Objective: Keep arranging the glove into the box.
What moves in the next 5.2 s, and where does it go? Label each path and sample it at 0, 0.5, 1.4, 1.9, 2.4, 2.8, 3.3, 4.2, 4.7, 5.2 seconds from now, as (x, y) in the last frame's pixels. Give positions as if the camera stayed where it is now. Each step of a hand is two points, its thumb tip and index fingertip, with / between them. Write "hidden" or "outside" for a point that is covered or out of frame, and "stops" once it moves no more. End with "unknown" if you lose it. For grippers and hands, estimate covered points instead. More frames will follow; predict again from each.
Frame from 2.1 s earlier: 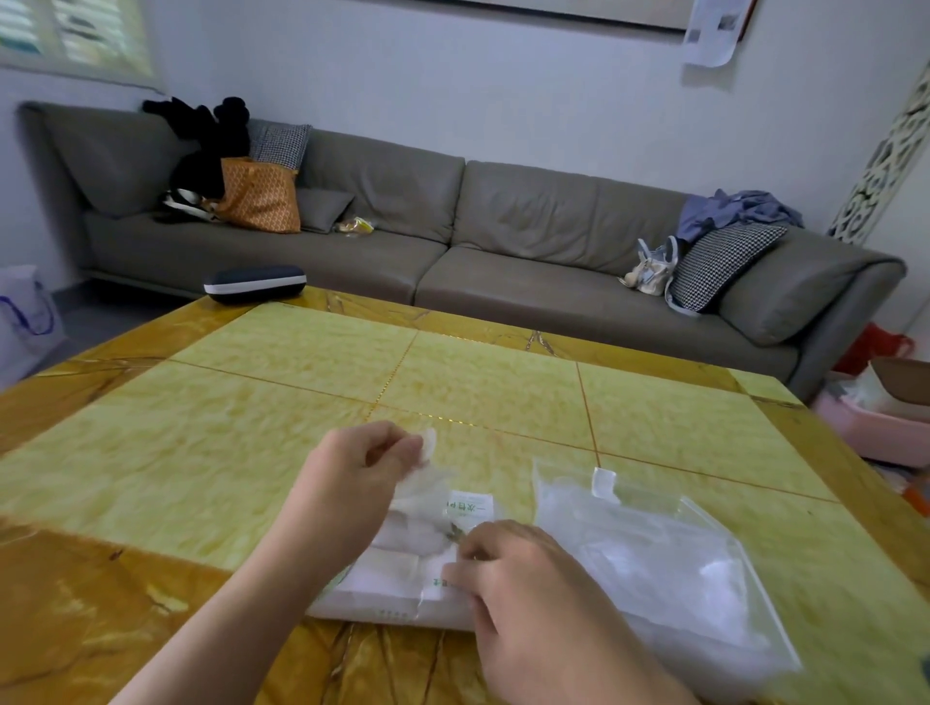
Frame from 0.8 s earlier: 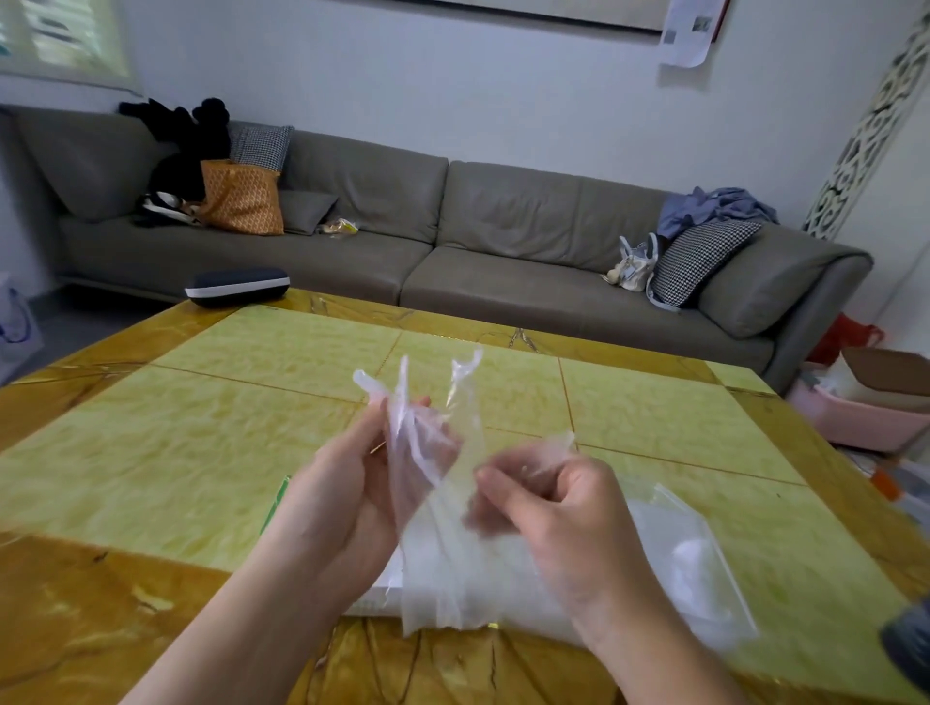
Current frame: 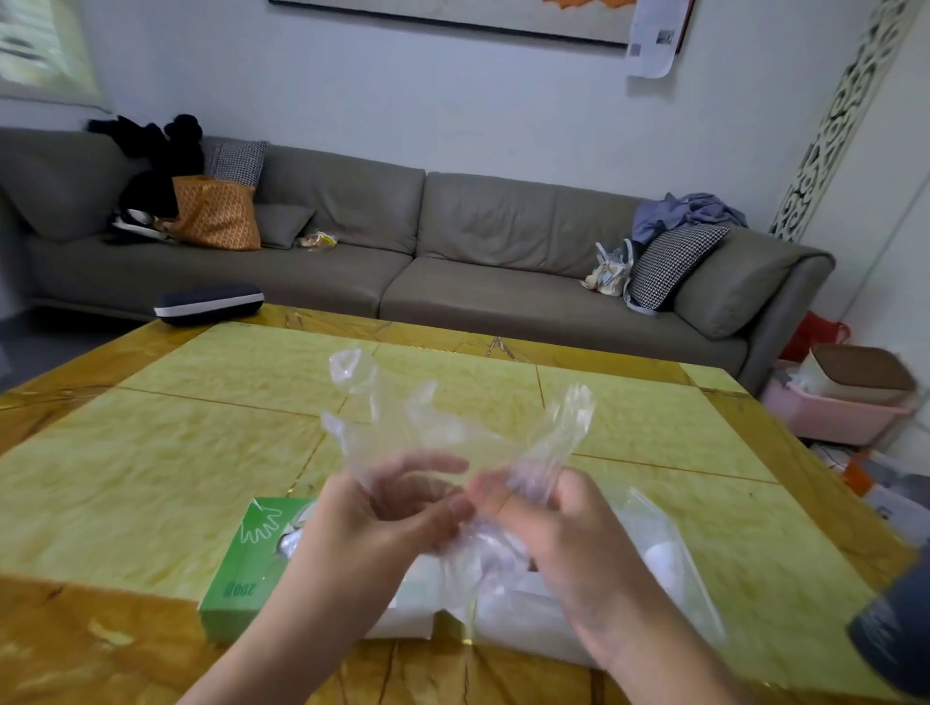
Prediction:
clear disposable plastic glove: (462, 487) (434, 510) (435, 552) (434, 553) (436, 544) (429, 560) (418, 567) (443, 508) (588, 477) (614, 545)
left hand: (463, 505)/(464, 475) (336, 412)/(378, 433) (377, 473)/(375, 425) (360, 456)/(365, 472) (321, 402)/(378, 520) (398, 488)/(393, 441) (404, 481)/(384, 502) (328, 416)/(334, 417) (471, 414)/(461, 373) (592, 555)/(581, 530)
right hand: (466, 480)/(469, 503) (485, 507)/(476, 516) (486, 553)/(483, 563) (497, 556)/(491, 567) (499, 553)/(501, 577) (479, 580)/(470, 593) (468, 594)/(459, 604) (526, 507)/(539, 521) (694, 433)/(700, 466) (669, 509)/(701, 541)

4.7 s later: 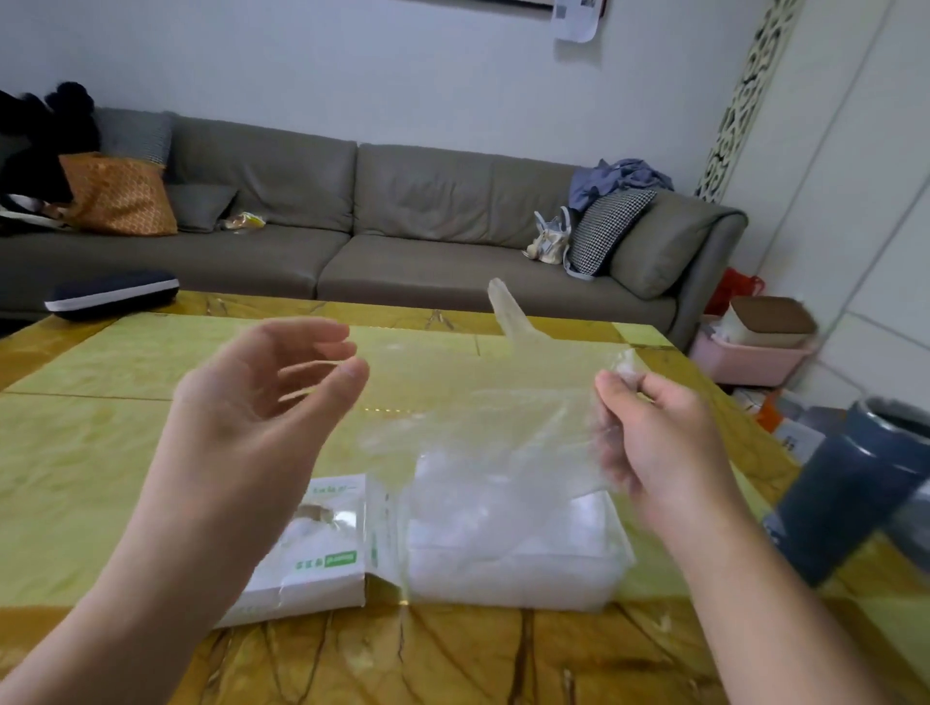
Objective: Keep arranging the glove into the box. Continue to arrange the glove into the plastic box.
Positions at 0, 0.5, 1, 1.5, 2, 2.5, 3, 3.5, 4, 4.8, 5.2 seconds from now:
clear disposable plastic glove: (494, 429) (536, 494) (536, 511) (505, 518) (511, 526) (499, 529) (503, 533) (513, 522) hidden hidden hidden
clear disposable plastic glove: hidden hidden hidden hidden hidden hidden hidden hidden hidden (286, 514) (263, 520)
left hand: (358, 373)/(349, 333) (515, 505)/(506, 484) (513, 537)/(504, 490) (507, 545)/(504, 491) (477, 528)/(478, 509) (464, 536)/(468, 503) (441, 521)/(457, 505) (460, 524)/(463, 519) (426, 486)/(447, 464) (288, 458)/(285, 476) (297, 516)/(287, 475)
right hand: (600, 380)/(604, 409) (587, 454)/(612, 479) (609, 480)/(616, 440) (534, 532)/(516, 482) (532, 550)/(499, 495) (537, 555)/(507, 496) (532, 560)/(520, 525) (546, 534)/(507, 481) (536, 471)/(500, 467) (339, 594)/(298, 584) (336, 582)/(291, 569)

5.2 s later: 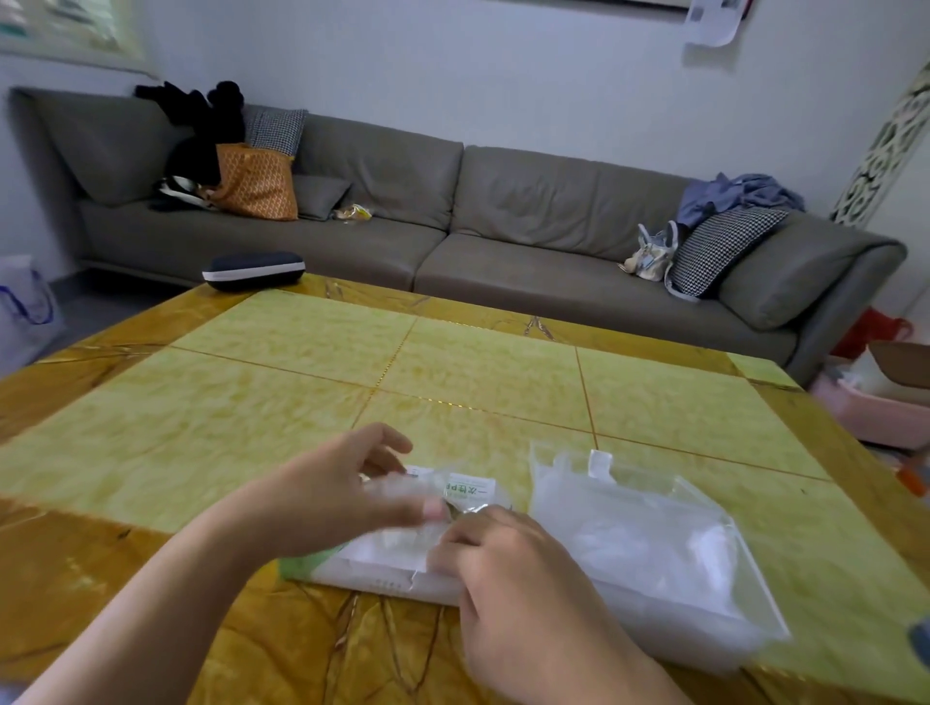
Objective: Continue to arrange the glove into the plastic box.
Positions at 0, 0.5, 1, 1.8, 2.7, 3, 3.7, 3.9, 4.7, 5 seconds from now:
clear disposable plastic glove: (407, 506) (443, 510) (474, 510) (467, 440) (536, 463) (546, 447) (524, 469) (522, 469) (508, 523) (599, 484)
left hand: (446, 510)/(423, 465) (401, 492)/(441, 501) (450, 498)/(475, 523) (442, 411)/(472, 429) (473, 514)/(484, 475) (464, 503)/(462, 477) (447, 408)/(449, 425) (426, 389)/(431, 409) (449, 415)/(448, 416) (482, 367)/(484, 337)
right hand: (467, 581)/(421, 557) (467, 589)/(426, 568) (479, 575)/(433, 524) (500, 458)/(499, 463) (620, 436)/(606, 450) (639, 437)/(625, 433) (626, 458)/(612, 451) (629, 459)/(615, 452) (587, 485)/(575, 489) (689, 466)/(673, 459)

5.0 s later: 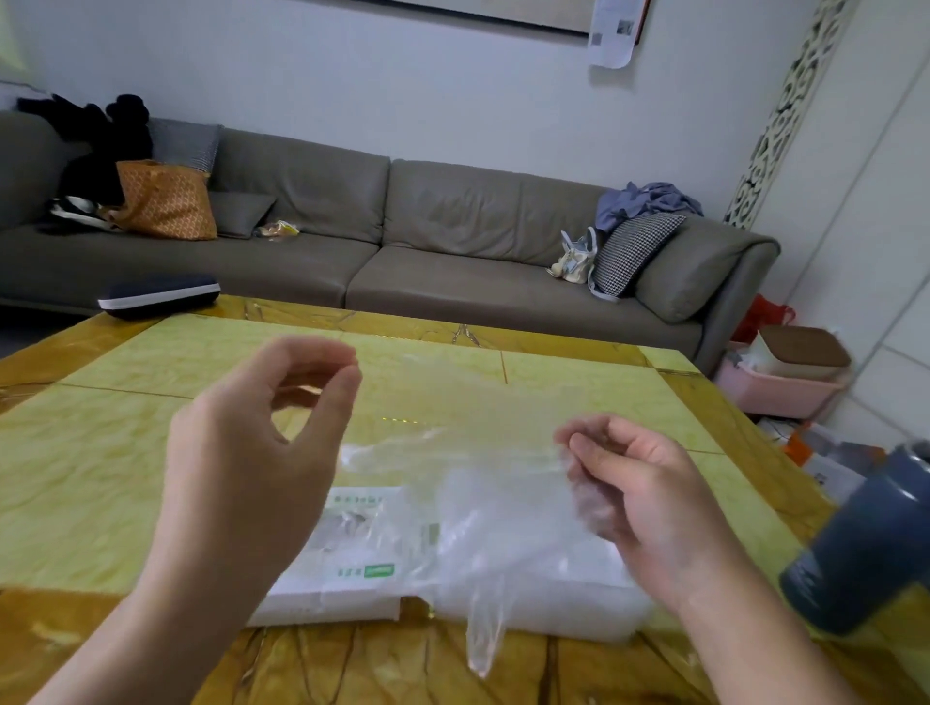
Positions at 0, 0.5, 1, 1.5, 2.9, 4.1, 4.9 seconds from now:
clear disposable plastic glove: (480, 480) (563, 512) (560, 541) (521, 535) (537, 542) hidden hidden
clear disposable plastic glove: hidden hidden hidden hidden hidden (344, 533) (329, 483)
left hand: (352, 381)/(353, 352) (541, 541)/(527, 505) (529, 563)/(525, 521) (506, 551)/(527, 513) (505, 551)/(505, 544) (353, 528)/(322, 517) (304, 410)/(324, 440)
right hand: (571, 454)/(555, 450) (632, 495)/(642, 523) (628, 511)/(631, 437) (533, 545)/(533, 517) (534, 570)/(530, 522) (377, 604)/(345, 594) (380, 598)/(345, 585)

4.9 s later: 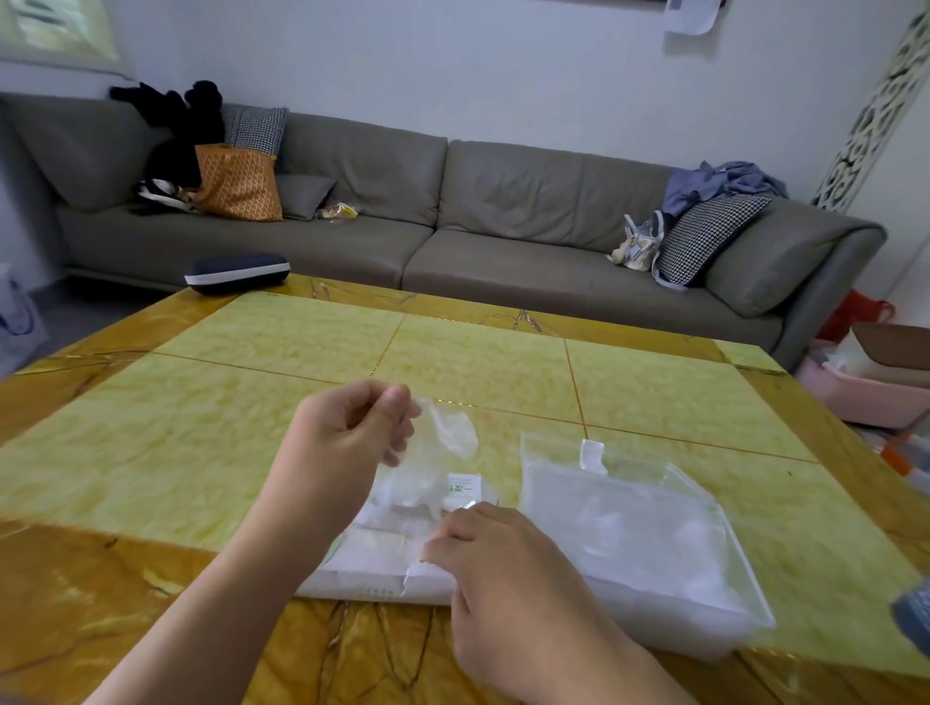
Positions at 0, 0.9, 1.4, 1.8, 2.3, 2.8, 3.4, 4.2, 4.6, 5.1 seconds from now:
clear disposable plastic glove: (418, 465) (508, 438) (530, 489) (545, 479) (531, 464) (515, 542) (549, 486) (667, 514) (652, 535) (636, 528)
left hand: (395, 390)/(414, 421) (420, 386)/(479, 429) (518, 506)/(516, 492) (525, 504)/(529, 442) (441, 408)/(482, 449) (487, 470)/(476, 432) (443, 438)/(452, 435) (652, 437)/(662, 415) (639, 544)/(613, 483) (633, 554)/(604, 516)
right hand: (465, 583)/(428, 567) (547, 435)/(525, 486) (603, 423)/(594, 461) (584, 423)/(570, 458) (549, 491)/(541, 471) (546, 561)/(508, 462) (628, 450)/(623, 469) (724, 468)/(728, 504) (728, 486)/(732, 507) (706, 478)/(696, 465)

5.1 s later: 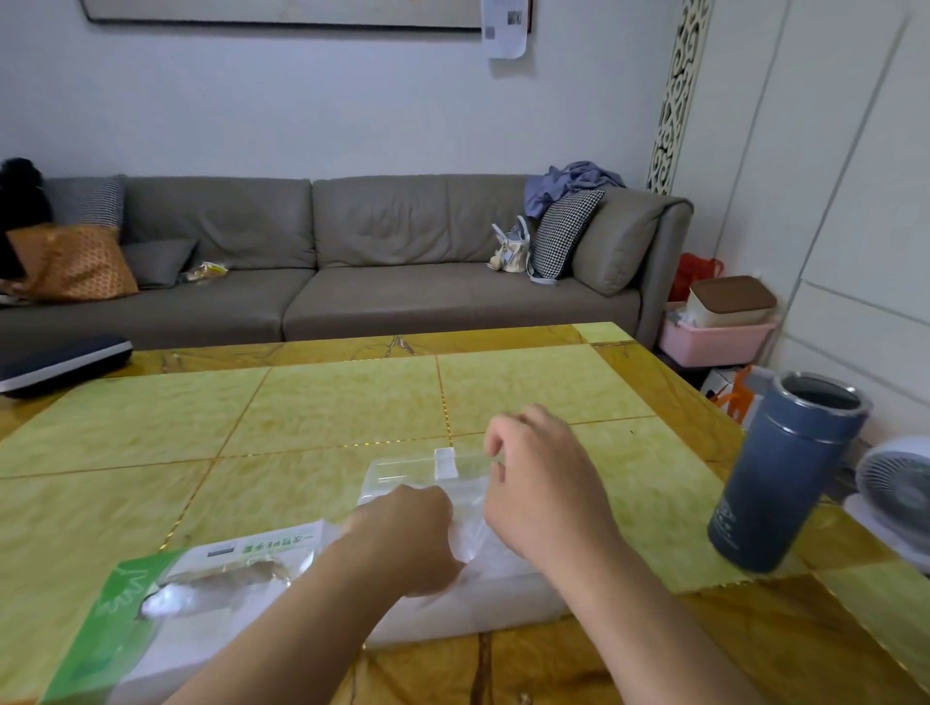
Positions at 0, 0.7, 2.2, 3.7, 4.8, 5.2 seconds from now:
clear disposable plastic glove: (468, 531) (455, 550) (443, 586) hidden hidden hidden
clear disposable plastic glove: hidden hidden hidden (223, 590) (191, 559) (153, 488)
left hand: (463, 557)/(442, 527) (447, 563)/(453, 502) (403, 601)/(405, 565) (214, 590)/(197, 583) (183, 494)/(181, 534) (68, 443)/(106, 458)
right hand: (505, 468)/(493, 459) (475, 601)/(481, 541) (472, 624)/(470, 568) (231, 641)/(210, 613) (243, 662)/(220, 628) (245, 625)/(227, 625)

